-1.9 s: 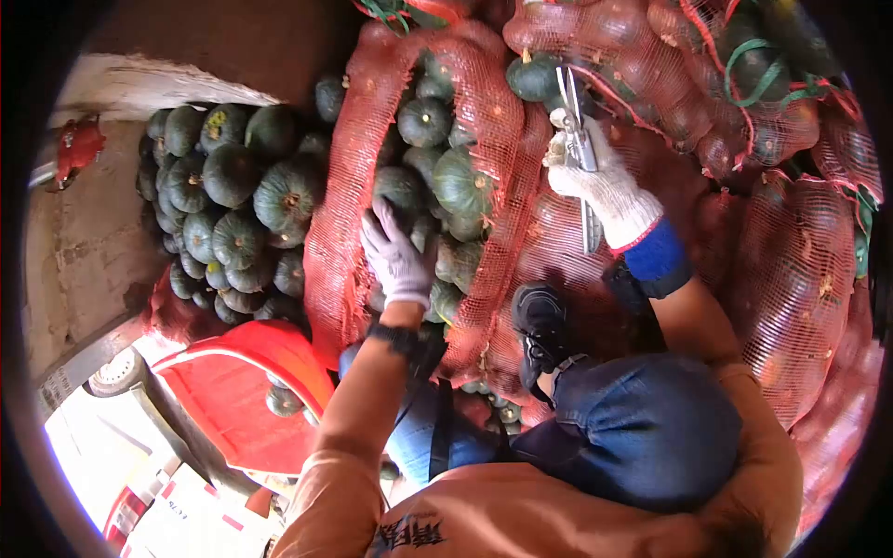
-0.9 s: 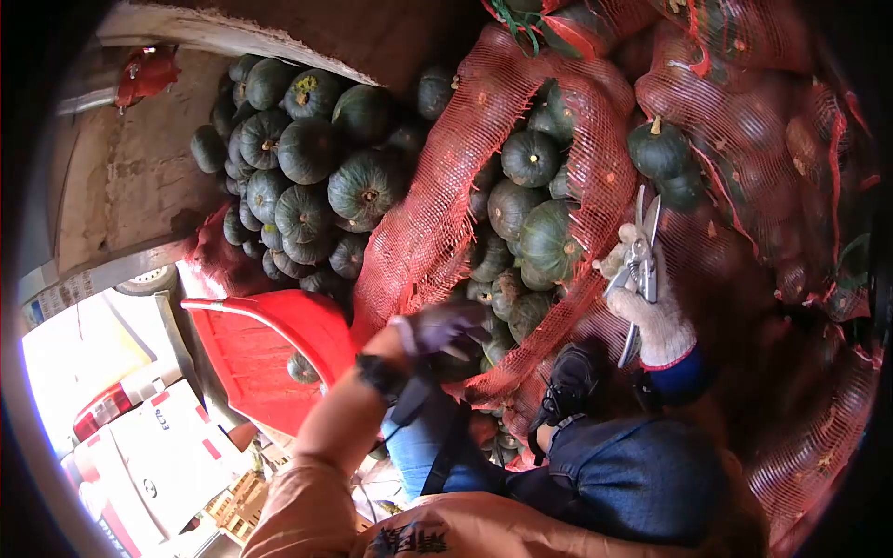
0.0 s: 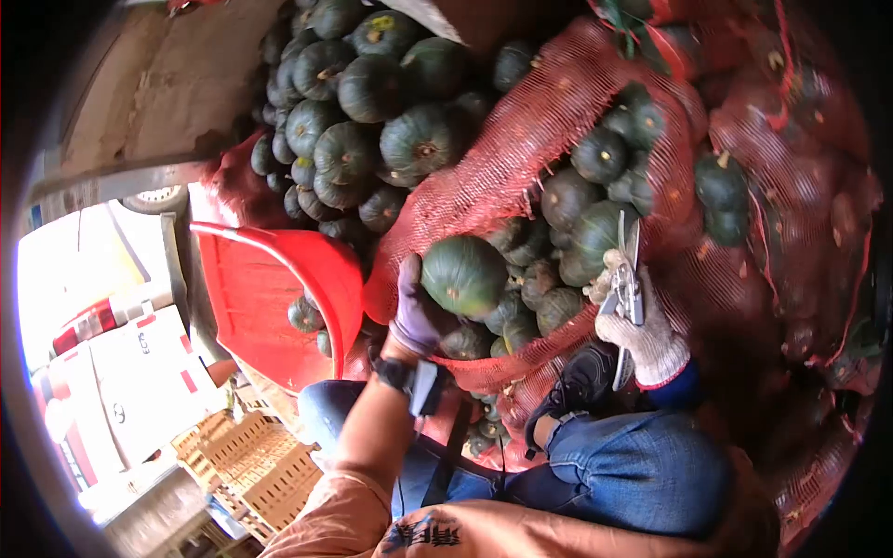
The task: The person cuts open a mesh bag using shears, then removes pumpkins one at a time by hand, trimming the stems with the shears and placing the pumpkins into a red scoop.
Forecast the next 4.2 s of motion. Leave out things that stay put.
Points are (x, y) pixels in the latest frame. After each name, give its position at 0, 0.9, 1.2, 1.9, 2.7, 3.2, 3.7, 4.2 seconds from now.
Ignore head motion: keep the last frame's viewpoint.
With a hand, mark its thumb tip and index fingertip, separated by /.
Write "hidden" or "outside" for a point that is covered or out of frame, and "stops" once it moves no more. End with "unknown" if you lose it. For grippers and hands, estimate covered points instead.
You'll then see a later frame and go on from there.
metal shears: (628, 289) (599, 281) (629, 305) (645, 301) (633, 297) (640, 301) (612, 309) (609, 310)
dark green pumpkin: (463, 273) (394, 203) (398, 201) (382, 210) stops
dark green pumpkin: hidden (492, 232) (492, 232) (501, 221) (277, 324) (312, 362) stops
dark pumpkin with long stem: hidden hidden hidden hidden hidden (430, 257) (450, 265) (470, 315)
left hand: (410, 256)/(471, 242) (394, 227)/(353, 209) (412, 212)/(368, 185) (521, 253)/(490, 208) (272, 323)/(272, 313) (453, 250)/(429, 248) (441, 272)/(448, 261) (401, 310)/(448, 284)
right hand: (595, 322)/(606, 261) (568, 318)/(579, 253) (595, 343)/(612, 277) (610, 334)/(632, 269) (598, 331)/(615, 267) (604, 332)/(624, 269) (579, 344)/(594, 278) (580, 347)/(595, 279)

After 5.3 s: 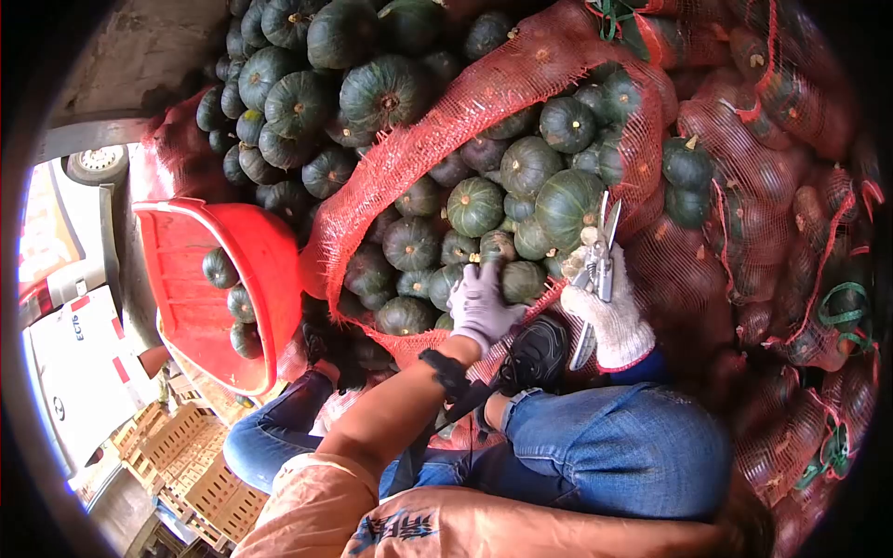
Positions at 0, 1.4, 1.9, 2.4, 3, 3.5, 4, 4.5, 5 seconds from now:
metal shears: (600, 268) (626, 247) (569, 280) (497, 305) (599, 243) (527, 297) (505, 299) (553, 261) (552, 272)
dark pumpkin with long stem: (412, 243) (412, 243) (412, 243) (412, 243) (412, 243) (412, 243) (412, 243) (412, 243) (407, 266)
green pumpkin: (522, 282) (218, 303) hidden hidden hidden hidden hidden hidden hidden
ribbed dark green pumpkin: (451, 286) (451, 286) (445, 306) (441, 282) (219, 282) (239, 319) stops
grey-green mottled pumpkin: (498, 250) (498, 250) (498, 250) (498, 250) (495, 253) (421, 283) (455, 279) (204, 307) (206, 302)
left hand: (524, 304)/(493, 256) (283, 312)/(293, 294) (399, 298)/(451, 271) (386, 267)/(437, 250) (496, 260)/(461, 231) (355, 267)/(418, 233) (421, 254)/(453, 245) (395, 260)/(376, 235) (405, 243)/(408, 234)
right hand: (565, 293)/(587, 236) (580, 276)/(599, 215) (539, 310)/(546, 253) (512, 315)/(513, 291) (558, 270)/(579, 214) (525, 308)/(523, 260) (516, 309)/(518, 285) (530, 289)/(543, 225) (522, 310)/(535, 244)

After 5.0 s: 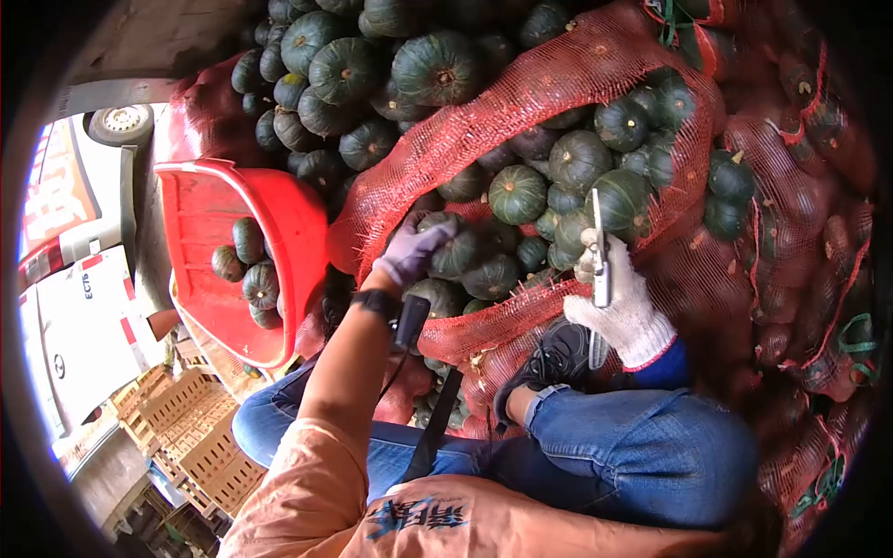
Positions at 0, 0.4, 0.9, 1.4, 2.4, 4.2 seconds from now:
metal shears: (600, 268) (553, 288) (534, 281) (588, 252) (639, 262) (640, 264)
dark pumpkin with long stem: (449, 247) (454, 287) (477, 273) (429, 297) hidden hidden
left hand: (446, 223)/(448, 214) (395, 236)/(465, 207) (442, 248)/(461, 197) (366, 255)/(438, 212) (499, 291)/(488, 244) (410, 238)/(389, 216)
right hand: (566, 303)/(585, 237) (556, 295)/(555, 256) (543, 301)/(548, 266) (584, 266)/(566, 226) (590, 279)/(629, 227) (593, 277)/(623, 226)

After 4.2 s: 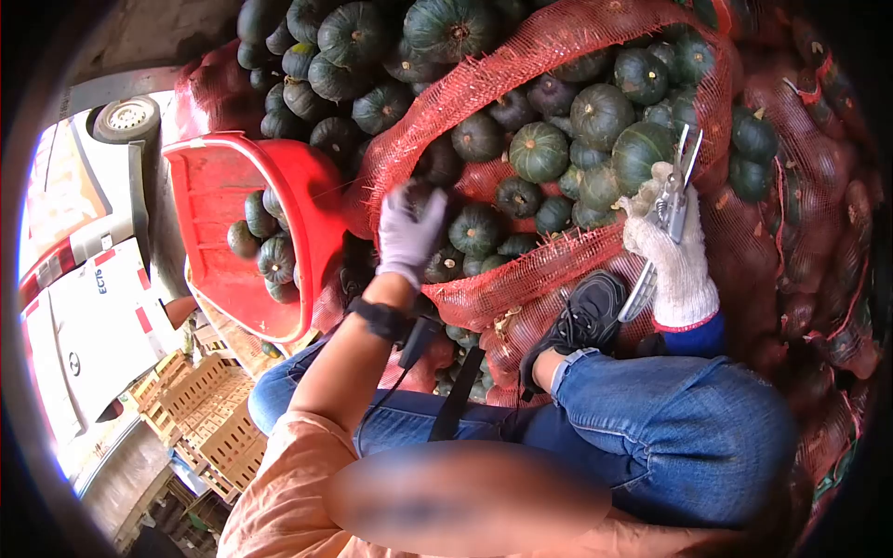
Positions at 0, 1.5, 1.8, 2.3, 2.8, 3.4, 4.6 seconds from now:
metal shears: (673, 212) (554, 250) (617, 217) (604, 240) (544, 261) (551, 255) (635, 240)
dark green pumpkin: (416, 205) (461, 236) (228, 245) (272, 251) (272, 251) (272, 251) hidden
small green pumpkin: hidden hidden (429, 237) (425, 208) (495, 222) (492, 201) hidden
left hand: (429, 193)/(407, 173) (388, 213)/(442, 192) (312, 253)/(306, 231) (425, 205)/(428, 192) (440, 203)/(496, 195) (483, 202)/(478, 184) (530, 216)/(512, 174)
right hand: (625, 224)/(652, 174) (551, 283)/(542, 244) (585, 248)/(593, 188) (579, 272)/(585, 217) (558, 270)/(553, 229) (555, 272)/(552, 248) (620, 273)/(626, 211)

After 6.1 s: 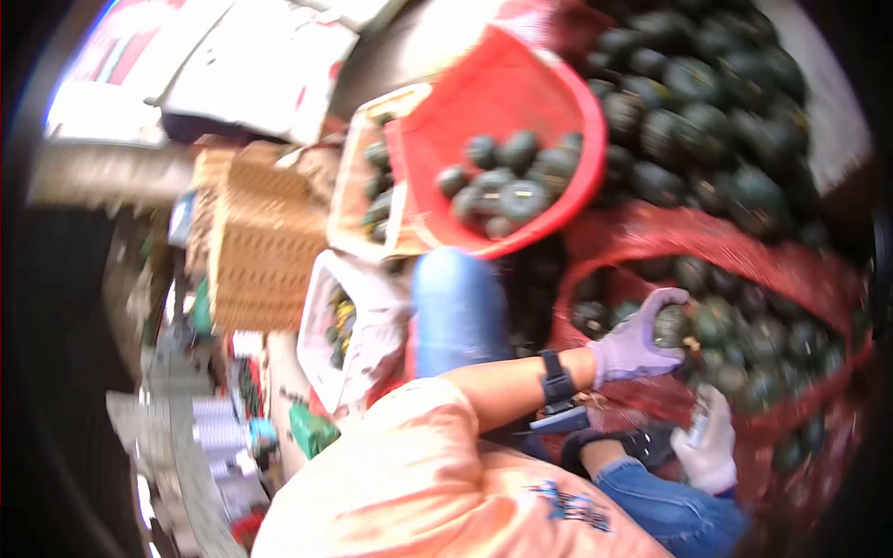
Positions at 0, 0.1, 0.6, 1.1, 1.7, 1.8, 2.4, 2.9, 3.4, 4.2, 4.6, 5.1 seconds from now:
metal shears: (700, 418) (726, 416) (750, 405) (784, 481) (767, 478) (768, 486) (765, 480) (742, 405) (754, 423) (773, 461) (778, 461) (758, 463)
small mottled pumpkin: (670, 325) (627, 288) hidden hidden hidden hidden hidden hidden hidden hidden hidden hidden
large striped green pumpkin: (762, 392) (762, 392) (762, 392) (762, 392) (696, 121) (750, 16) hidden hidden hidden hidden hidden hidden
ribbed dark green pumpkin: hidden hidden (633, 325) (633, 325) (633, 325) (633, 325) (668, 324) (709, 362) (654, 259) hidden hidden hidden
dark green pumpkin: (804, 342) (804, 342) (804, 342) (804, 342) (804, 342) (804, 342) (804, 342) (804, 342) (804, 342) (778, 291) hidden hidden
round grey-green pumpkin: (766, 342) (766, 342) (766, 342) (766, 342) (766, 342) (766, 342) (766, 342) (766, 342) (766, 342) (766, 342) (766, 342) (730, 258)
left hand: (675, 362)/(682, 301) (638, 327)/(630, 255) (277, 265)/(281, 260) (773, 385)/(762, 352) (689, 135)/(699, 112) (747, 90)/(751, 78) (678, 344)/(680, 300) (732, 332)/(734, 330) (674, 261)/(692, 246) (778, 326)/(803, 274) (776, 344)/(768, 305) (738, 206)/(752, 235)
right hand: (688, 430)/(711, 389) (705, 431)/(730, 385) (717, 430)/(751, 382) (768, 465)/(801, 459) (762, 452)/(784, 451) (765, 454)/(787, 457) (750, 459)/(779, 454) (739, 418)/(758, 400) (728, 422)/(756, 398) (762, 447)/(784, 440) (762, 448)/(791, 437) (741, 448)/(769, 440)

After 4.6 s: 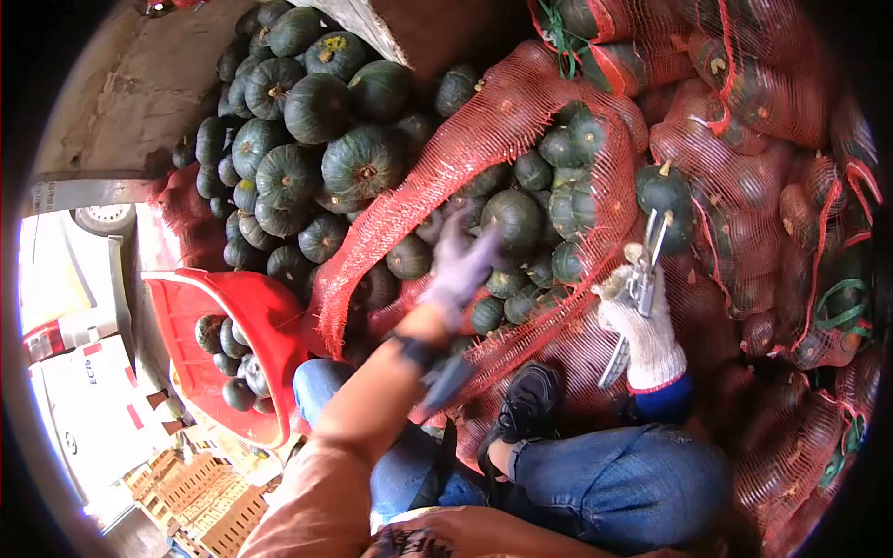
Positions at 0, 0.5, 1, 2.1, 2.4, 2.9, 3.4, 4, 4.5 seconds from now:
metal shears: (640, 286) (635, 297) (640, 298) (639, 289) (628, 301) (592, 312) (538, 323) (619, 280) (624, 292)
round grey-green pumpkin: (512, 222) (353, 261) (216, 77) hidden hidden hidden hidden hidden hidden
small yellow-spotted pumpkin: hidden hidden hidden hidden (532, 264) (518, 287) (509, 299) hidden hidden
dark green pumpkin: hidden hidden hidden (488, 219) (488, 219) (488, 219) (488, 219) (488, 219) (394, 293)
left hand: (491, 233)/(455, 212) (282, 251)/(340, 225) (453, 279)/(443, 249) (493, 262)/(492, 217) (522, 280)/(522, 241) (518, 308)/(511, 259) (485, 281)/(502, 261) (311, 302)/(283, 283) (420, 314)/(400, 260)
right hand: (599, 310)/(629, 250) (595, 316)/(619, 268) (601, 316)/(630, 266) (601, 307)/(628, 259) (590, 318)/(614, 274) (557, 346)/(577, 283) (549, 336)/(551, 302) (579, 308)/(600, 257) (587, 313)/(607, 267)

